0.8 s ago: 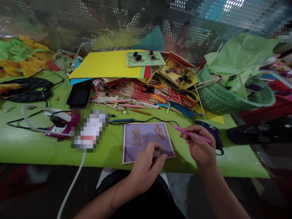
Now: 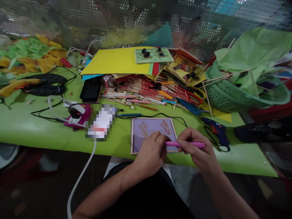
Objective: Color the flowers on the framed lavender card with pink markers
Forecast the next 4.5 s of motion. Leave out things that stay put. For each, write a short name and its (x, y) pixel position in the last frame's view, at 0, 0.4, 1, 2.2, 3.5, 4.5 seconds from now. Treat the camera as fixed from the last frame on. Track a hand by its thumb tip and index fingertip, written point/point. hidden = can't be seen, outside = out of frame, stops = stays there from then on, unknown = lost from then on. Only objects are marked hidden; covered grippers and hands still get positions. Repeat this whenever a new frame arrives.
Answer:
pink marker: (185, 144) (177, 144) (149, 144) (183, 175) (192, 174) (192, 174)
golden-orange marker: (147, 107) (147, 107) (147, 107) (254, 144) (183, 130) (181, 129)
left hand: (163, 146)/(170, 143) (158, 147)/(164, 137) (144, 139)/(148, 141) (170, 160)/(168, 160) (176, 158)/(175, 152) (176, 157)/(174, 153)
right hand: (179, 140)/(180, 144) (171, 140)/(173, 145) (150, 109)/(150, 109) (231, 133)/(224, 136) (173, 128)/(175, 128) (171, 127)/(173, 127)

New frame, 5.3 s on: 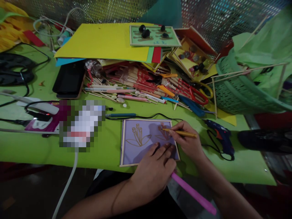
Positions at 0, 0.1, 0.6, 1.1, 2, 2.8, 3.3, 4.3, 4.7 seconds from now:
pink marker: (193, 192) (192, 192) (192, 192) (192, 191) (172, 164) (161, 167) (124, 136) (258, 158) (204, 138)
golden-orange marker: (179, 133) (179, 133) (181, 133) (181, 133) (213, 153) (189, 163) (167, 117) (142, 102) (142, 102)
framed lavender card with flowers: (149, 142) (149, 142) (149, 141) (148, 142) (152, 147) (152, 147) (152, 147) (152, 147) (151, 143)
left hand: (174, 169)/(172, 163) (174, 169)/(172, 163) (174, 170)/(172, 163) (174, 169)/(171, 163) (164, 155)/(172, 152) (169, 168)/(175, 153) (142, 146)/(143, 136) (175, 178)/(166, 179) (181, 177)/(174, 168)
right hand: (170, 130)/(172, 131) (170, 130)/(172, 131) (171, 130)/(174, 132) (172, 130)/(175, 132) (223, 156)/(211, 150) (197, 168)/(190, 166) (166, 122)/(166, 120) (241, 151)/(222, 161) (191, 136)/(190, 132)

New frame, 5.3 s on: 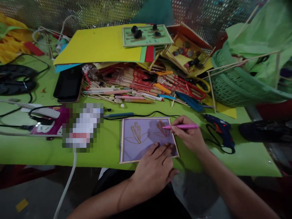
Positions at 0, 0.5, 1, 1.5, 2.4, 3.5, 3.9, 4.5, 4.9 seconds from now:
pink marker: (181, 127) (179, 127) (179, 127) (179, 128) (180, 129) (187, 134) stops
right hand: (171, 126)/(173, 127) (169, 127)/(170, 127) (170, 127)/(170, 127) (170, 128)/(171, 128) (171, 128)/(172, 129) (180, 131)/(182, 133) (180, 133)/(181, 135) (180, 132)/(182, 134) (181, 131)/(183, 133)

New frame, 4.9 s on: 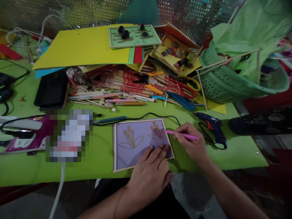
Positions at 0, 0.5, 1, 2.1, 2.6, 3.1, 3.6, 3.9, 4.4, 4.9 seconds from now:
pink marker: (182, 134) (182, 136) (179, 140) stops
right hand: (175, 132)/(177, 134) (175, 133)/(177, 136) (173, 136)/(174, 139) stops

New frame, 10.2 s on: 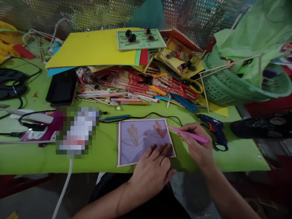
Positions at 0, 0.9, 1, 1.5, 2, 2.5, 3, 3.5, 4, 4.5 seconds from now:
pink marker: (188, 134) (175, 148) (172, 149) (170, 149) (171, 149) (172, 149) (174, 149) (177, 151) stops
left hand: (174, 170)/(168, 161) (130, 166)/(129, 168) (130, 166)/(129, 168) (129, 165)/(128, 169) (129, 165)/(128, 169) stops
right hand: (181, 132)/(181, 129) (170, 148)/(169, 143) (168, 149)/(169, 146) (166, 149)/(166, 147) (167, 149)/(167, 146) (168, 148)/(169, 146) (170, 147)/(171, 147) (173, 149)/(174, 149) (177, 149)/(178, 150) (174, 148)/(175, 149)

